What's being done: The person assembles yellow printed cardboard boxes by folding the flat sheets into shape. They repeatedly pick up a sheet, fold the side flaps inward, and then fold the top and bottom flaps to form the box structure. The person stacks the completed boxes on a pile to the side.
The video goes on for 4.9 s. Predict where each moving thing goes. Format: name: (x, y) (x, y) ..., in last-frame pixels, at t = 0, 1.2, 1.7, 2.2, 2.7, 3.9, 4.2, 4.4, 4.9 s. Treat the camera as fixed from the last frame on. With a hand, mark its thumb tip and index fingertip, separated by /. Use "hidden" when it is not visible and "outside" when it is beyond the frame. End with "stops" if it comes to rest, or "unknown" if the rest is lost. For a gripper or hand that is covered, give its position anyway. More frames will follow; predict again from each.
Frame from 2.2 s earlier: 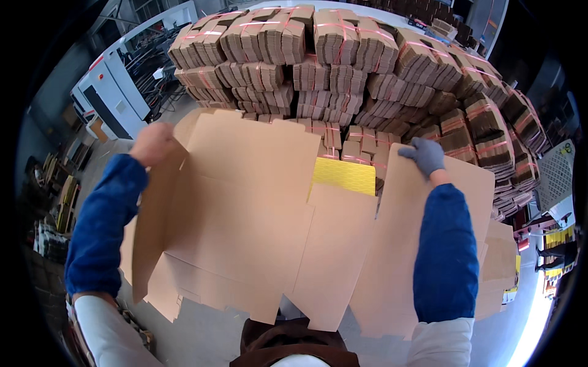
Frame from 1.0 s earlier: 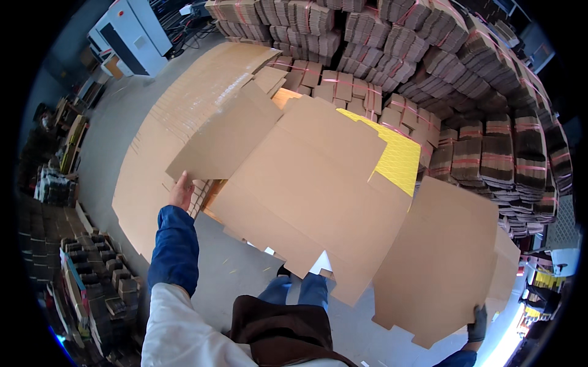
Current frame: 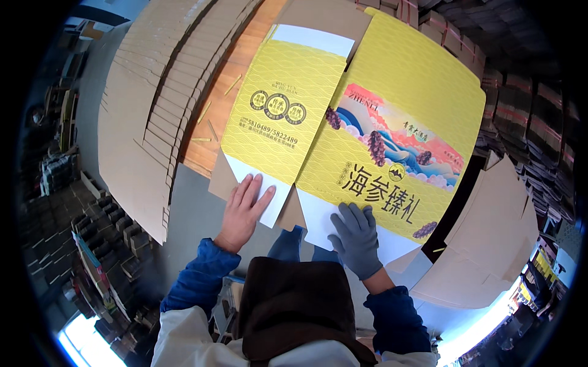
yellow printed cardboard box blank: (340, 133) (337, 147) (335, 147) (335, 147) (351, 129) (355, 105) stops
left hand: (253, 204)/(271, 189) (245, 205)/(267, 188) (242, 206)/(265, 189) (244, 204)/(266, 188) (252, 205)/(268, 190) (269, 143)/(273, 120) (267, 151)/(271, 128) (270, 145)/(275, 123) (268, 142)/(272, 119)
right hand: (333, 239)/(335, 219) (329, 247)/(317, 246) (331, 245)/(317, 246) (329, 246)/(317, 244) (335, 240)/(342, 227) (269, 123)/(278, 97) (298, 58)/(307, 38) (299, 49)/(308, 28) (250, 143)/(267, 116)

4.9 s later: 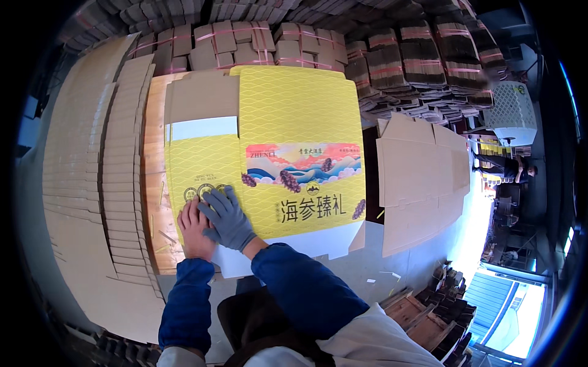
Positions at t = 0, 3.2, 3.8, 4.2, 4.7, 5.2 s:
yellow printed cardboard sheet: (73, 183) (115, 284) hidden (298, 222) (299, 234) (267, 227)
yellow printed cardboard sheet: (423, 179) (442, 114) (466, 107) (453, 117) (447, 140) (469, 125)
left hand: (211, 220)/(205, 202) (149, 332)/(147, 326) unknown
right hand: (202, 229)/(202, 203) (538, 155)/(534, 154) (530, 156)/(532, 151) (514, 169)/(516, 161) (513, 180)/(521, 173) (535, 171)/(541, 165)

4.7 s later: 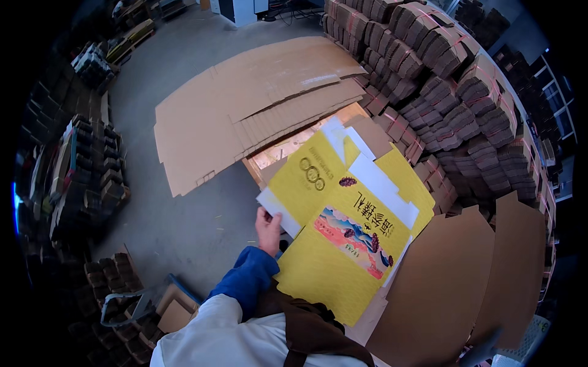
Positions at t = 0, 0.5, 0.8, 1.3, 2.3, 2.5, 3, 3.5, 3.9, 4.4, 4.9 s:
yellow printed cardboard sheet: (340, 229) (351, 198) (348, 201) (342, 203) (316, 181) (316, 176) stops
yellow printed cardboard sheet: (459, 284) (482, 288) (467, 285) (464, 280) (476, 306) (480, 314) (395, 254) (388, 237) (383, 229) (382, 228) (376, 227)
left hand: (278, 212)/(274, 208) (323, 163)/(332, 154) (302, 191)/(313, 174) (292, 197)/(291, 170) (271, 160)/(285, 150) (277, 149)/(285, 139) (336, 248)/(337, 238) (323, 248)/(324, 237) (321, 241)/(326, 226) stops
right hand: (489, 329)/(500, 327) (513, 337)/(520, 337) (505, 321)/(506, 324) (499, 320)/(497, 328) unknown

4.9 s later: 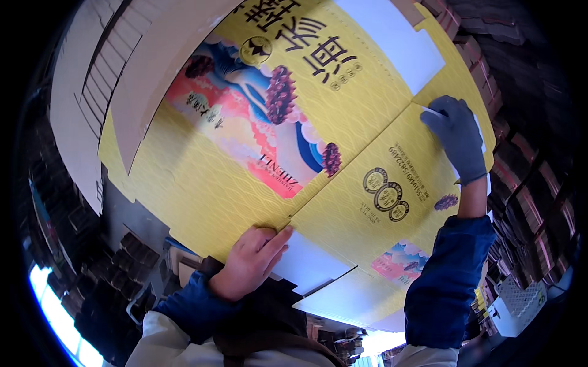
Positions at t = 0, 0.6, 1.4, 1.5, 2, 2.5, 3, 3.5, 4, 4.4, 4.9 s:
yellow printed cardboard sheet: (390, 229) (393, 229) (400, 229) (400, 229) (400, 229) (400, 229) (401, 228) (401, 229) (401, 229) (408, 246) (408, 246)
left hand: (283, 252)/(289, 231) (286, 249)/(293, 225) (279, 249)/(286, 226) (279, 249)/(286, 226) (279, 248)/(286, 227) (277, 248)/(284, 227) (277, 249)/(284, 228) (277, 248)/(284, 226) (278, 247)/(285, 227) (277, 245)/(282, 224) (268, 139)/(274, 117)
right hand: (427, 116)/(434, 113) (429, 115)/(437, 113) (422, 118)/(432, 113) (421, 118)/(431, 114) (418, 115)/(427, 113) (422, 117)/(431, 112) (418, 116)/(426, 111) (418, 112)/(423, 107) (416, 112)/(420, 104) (397, 117)/(409, 110) (305, 168)/(333, 145)

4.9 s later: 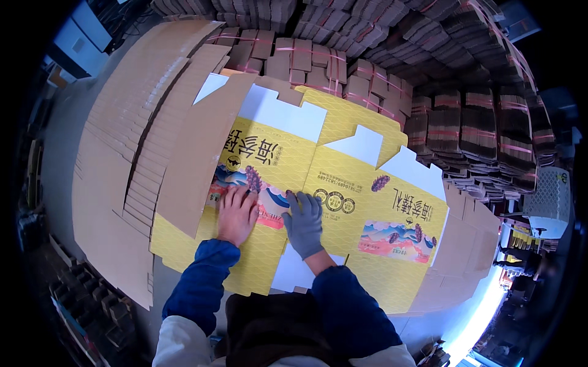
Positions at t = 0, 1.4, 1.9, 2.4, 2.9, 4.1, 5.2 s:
yellow printed cardboard sheet: (243, 183) (243, 183) (234, 193) (196, 204) (237, 132) (238, 193) (180, 158)
yellow printed cardboard sheet: (372, 225) (372, 225) (377, 219) (436, 225) (441, 218) (381, 232) (380, 207)
left hand: (256, 208)/(254, 194) (261, 208)/(257, 191) (184, 224)/(178, 204) (54, 187)/(43, 160) unknown
right hand: (283, 215)/(290, 194) (262, 215)/(269, 191) (343, 303)/(357, 290) (489, 328)/(489, 327) (519, 159)/(523, 165) (418, 273)/(421, 279) (307, 294)/(325, 253)

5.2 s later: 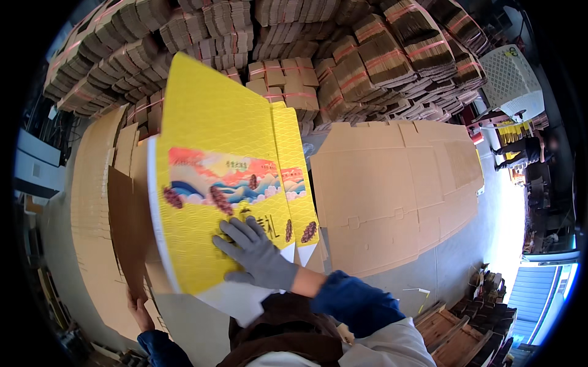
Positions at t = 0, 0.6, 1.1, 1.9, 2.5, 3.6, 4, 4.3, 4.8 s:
yellow printed cardboard sheet: (138, 220) (168, 231) (171, 234) (160, 240) (183, 218) stops
yellow printed cardboard sheet: (225, 183) (232, 194) (212, 206) (223, 206) (251, 190) (250, 197) stops
left hand: (139, 298)/(129, 283) (205, 293)/(194, 273) (206, 295)/(196, 272) (185, 296)/(178, 281) (207, 285)/(205, 267) (210, 286)/(213, 264) (211, 287)/(214, 264) unknown
right hand: (229, 277)/(217, 238) (262, 251)/(254, 236) (218, 274)/(211, 260) (261, 288)/(259, 288) (270, 272)/(267, 264) (269, 279)/(269, 260) (265, 273)/(268, 259) (259, 274)/(259, 266) (260, 274)/(262, 266)

